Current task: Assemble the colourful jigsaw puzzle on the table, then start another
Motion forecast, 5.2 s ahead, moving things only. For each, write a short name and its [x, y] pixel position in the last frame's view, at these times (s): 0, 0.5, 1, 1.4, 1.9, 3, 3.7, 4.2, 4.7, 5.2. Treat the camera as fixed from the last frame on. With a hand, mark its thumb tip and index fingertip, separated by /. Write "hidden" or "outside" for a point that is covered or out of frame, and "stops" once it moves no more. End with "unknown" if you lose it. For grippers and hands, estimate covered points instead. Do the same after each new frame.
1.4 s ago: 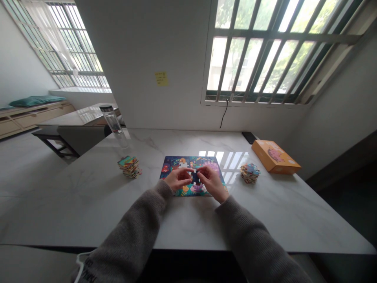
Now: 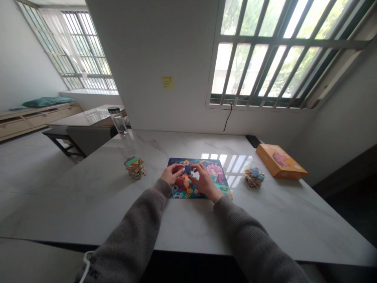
dark blue puzzle piece: [188, 170] [186, 176] [191, 179] [190, 173] [187, 170] [188, 170] hidden hidden hidden hidden
dark navy puzzle piece: [257, 173] [257, 173] [257, 173] [257, 173] [257, 173] [257, 173] [257, 170] [258, 175] [219, 180] [208, 183]
left hand: [185, 170]/[184, 167] [184, 172]/[186, 172] [178, 176]/[182, 172] [179, 177]/[181, 173] [179, 177]/[181, 173] [185, 177]/[187, 171] [190, 181]/[194, 179] [191, 181]/[195, 179] [208, 181]/[208, 174] [209, 182]/[207, 178]
right hand: [190, 175]/[189, 168] [189, 183]/[186, 178] [193, 183]/[190, 177] [194, 174]/[191, 171] [190, 170]/[188, 168] [194, 174]/[188, 169] [259, 172]/[257, 164] [254, 175]/[254, 172] [221, 186]/[221, 177] [241, 176]/[238, 171]

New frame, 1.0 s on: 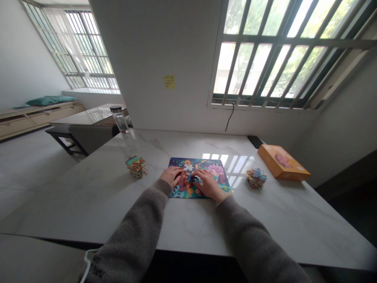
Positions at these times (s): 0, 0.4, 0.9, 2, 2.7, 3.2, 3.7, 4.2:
dark blue puzzle piece: [192, 178] [192, 172] [188, 170] [189, 170] hidden hidden hidden hidden
dark navy puzzle piece: [259, 175] [259, 175] [259, 175] [259, 175] [259, 171] [260, 175] [221, 181] [209, 183]
left hand: [179, 176]/[183, 172] [180, 176]/[182, 173] [180, 176]/[182, 173] [186, 177]/[188, 171] [191, 181]/[195, 179] [193, 181]/[196, 179] [210, 181]/[210, 174] [211, 183]/[208, 178]
right hand: [194, 183]/[191, 177] [195, 174]/[192, 171] [191, 170]/[189, 167] [195, 173]/[189, 169] [261, 173]/[259, 165] [255, 176]/[255, 173] [223, 186]/[222, 178] [243, 176]/[240, 172]

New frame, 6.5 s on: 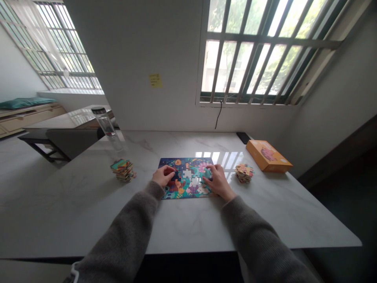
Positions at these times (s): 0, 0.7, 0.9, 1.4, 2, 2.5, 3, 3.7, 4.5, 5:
teal puzzle piece: [207, 175] [192, 179] [190, 176] [193, 177] [193, 174] [191, 174] [190, 180] [193, 183] stops
left hand: [177, 173]/[174, 172] [191, 179]/[188, 182] [187, 176]/[186, 178] [186, 176]/[188, 170] [186, 181]/[189, 176] [188, 174]/[186, 172] [191, 177]/[188, 176] [188, 184]/[191, 184] [191, 191]/[197, 186] [191, 191]/[196, 186]
right hand: [205, 177]/[206, 168] [190, 187]/[192, 168] [196, 179]/[195, 170] [198, 177]/[197, 173] [198, 176]/[201, 174] [192, 182]/[197, 183] [195, 187]/[192, 178] [199, 187]/[196, 184] stops

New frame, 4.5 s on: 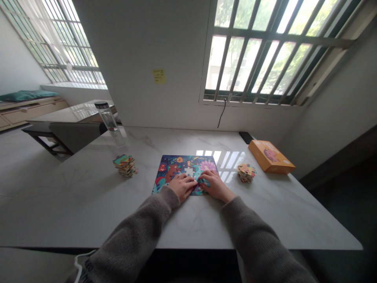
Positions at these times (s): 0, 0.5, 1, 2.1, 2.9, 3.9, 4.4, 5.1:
dark navy puzzle piece: hidden hidden [174, 176] [183, 176] [192, 177] [196, 177] [190, 172] hidden
left hand: [193, 188]/[198, 184] [193, 189]/[198, 183] [171, 171]/[170, 168] [180, 175]/[181, 171] [190, 176]/[189, 172] [176, 172]/[180, 170] [179, 178]/[182, 172] [186, 188]/[188, 177]
right hand: [201, 184]/[198, 181] [202, 182]/[197, 181] [203, 181]/[199, 181] [202, 181]/[199, 179] [192, 186]/[195, 177] [198, 180]/[196, 174] [191, 174]/[189, 171] [192, 182]/[188, 175]

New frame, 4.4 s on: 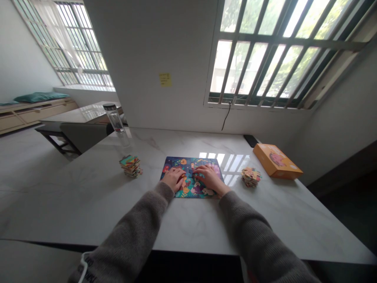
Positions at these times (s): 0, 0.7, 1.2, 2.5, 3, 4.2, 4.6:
colourful jigsaw puzzle: [193, 176] [193, 176] [191, 177] [182, 152] [181, 143] [176, 136] [176, 138]
left hand: [183, 180]/[186, 175] [189, 190]/[192, 180] [179, 209]/[185, 199] [183, 172]/[178, 165] [176, 157]/[175, 152] [173, 151]/[170, 146] [175, 155]/[173, 149]
right hand: [195, 177]/[192, 173] [196, 185]/[192, 178] [211, 209]/[204, 197] [196, 174]/[193, 168] [191, 161]/[190, 155] [186, 151]/[184, 145] [187, 156]/[186, 150]

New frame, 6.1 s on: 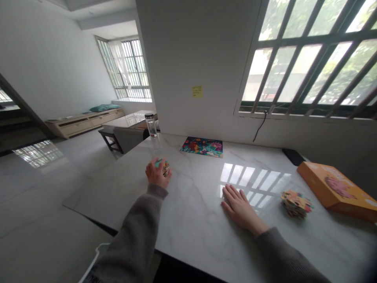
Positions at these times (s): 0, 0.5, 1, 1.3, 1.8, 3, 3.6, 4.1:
bunch of puzzle pieces with green top: [160, 164] [162, 167] [159, 165] [172, 170] [191, 181] [176, 188] [177, 192] [204, 186]
bunch of puzzle pieces with orange top: [166, 171] [166, 171] [166, 171] [166, 171] [166, 171] [166, 171] [162, 171] [185, 175]
left hand: [169, 168]/[166, 159] [166, 170]/[162, 161] [164, 167]/[160, 159] [175, 173]/[174, 163] [196, 188]/[195, 175] [169, 192]/[171, 189] [163, 172]/[160, 167] [186, 181]/[182, 172]
right hand: [223, 202]/[222, 189] [224, 202]/[222, 189] [224, 202]/[222, 189] [224, 202]/[222, 189] [211, 187]/[211, 174] [175, 192]/[177, 178] [176, 196]/[175, 182] [205, 184]/[204, 174]

